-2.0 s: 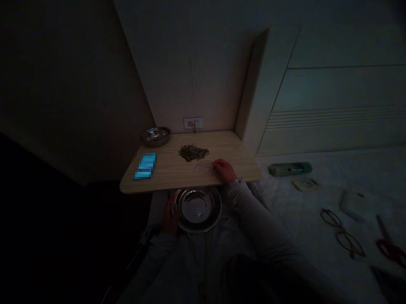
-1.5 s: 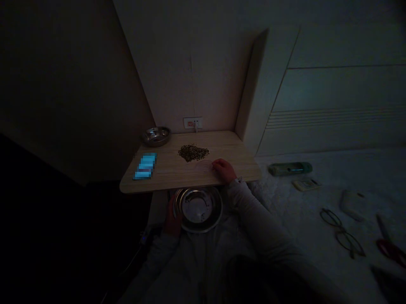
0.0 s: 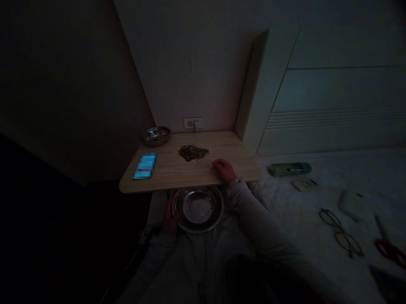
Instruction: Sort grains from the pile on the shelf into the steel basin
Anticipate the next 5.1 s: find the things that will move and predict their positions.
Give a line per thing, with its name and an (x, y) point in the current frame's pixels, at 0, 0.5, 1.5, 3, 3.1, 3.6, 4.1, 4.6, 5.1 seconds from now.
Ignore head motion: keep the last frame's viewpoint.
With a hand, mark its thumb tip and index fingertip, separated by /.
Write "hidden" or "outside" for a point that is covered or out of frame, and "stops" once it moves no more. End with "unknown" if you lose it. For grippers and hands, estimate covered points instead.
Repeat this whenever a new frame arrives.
clear plastic scraper: (204, 167) (204, 167) (205, 167) (215, 153) (215, 154) (212, 156) (210, 157) (208, 158) (206, 160)
left hand: (181, 212)/(173, 195) (180, 211)/(174, 195) (178, 207)/(173, 196) (178, 208)/(176, 201) stops
right hand: (214, 164)/(214, 165) (214, 164)/(214, 165) (215, 164)/(214, 165) (222, 155)/(222, 153) (221, 155)/(221, 154) (219, 157)/(218, 156) (217, 158)/(216, 157) (216, 159)/(215, 159) (215, 160)/(213, 161)

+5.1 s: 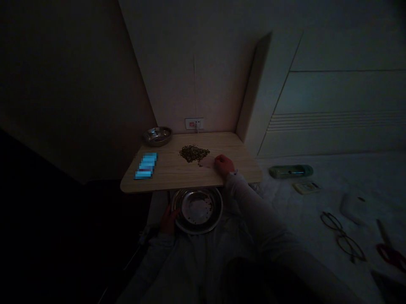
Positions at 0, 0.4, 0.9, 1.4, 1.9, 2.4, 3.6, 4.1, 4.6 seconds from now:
clear plastic scraper: (207, 161) (206, 165) (206, 167) stops
right hand: (216, 161)/(215, 162) (216, 164)/(214, 164) (217, 166)/(215, 167) stops

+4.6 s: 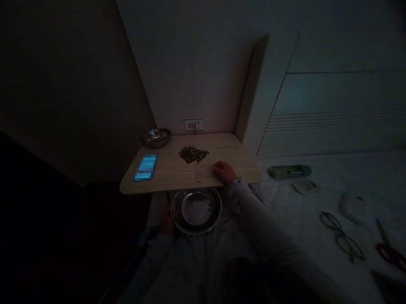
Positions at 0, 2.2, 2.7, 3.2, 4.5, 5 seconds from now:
clear plastic scraper: (205, 171) (195, 175) (195, 177) (196, 177) stops
right hand: (215, 168)/(214, 169) (203, 172)/(202, 172) (204, 173)/(202, 173) (206, 173)/(204, 173) stops

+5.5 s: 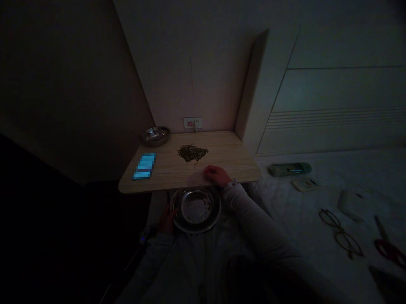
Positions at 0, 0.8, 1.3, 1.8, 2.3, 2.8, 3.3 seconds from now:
clear plastic scraper: (197, 179) (207, 157) (205, 157) (200, 161) (196, 164) (195, 168) (194, 172)
right hand: (205, 175)/(204, 175) (214, 158)/(213, 157) (212, 158)/(210, 156) (208, 159)/(206, 159) (206, 163)/(204, 162) (204, 166)/(202, 165) (204, 169)/(201, 167)

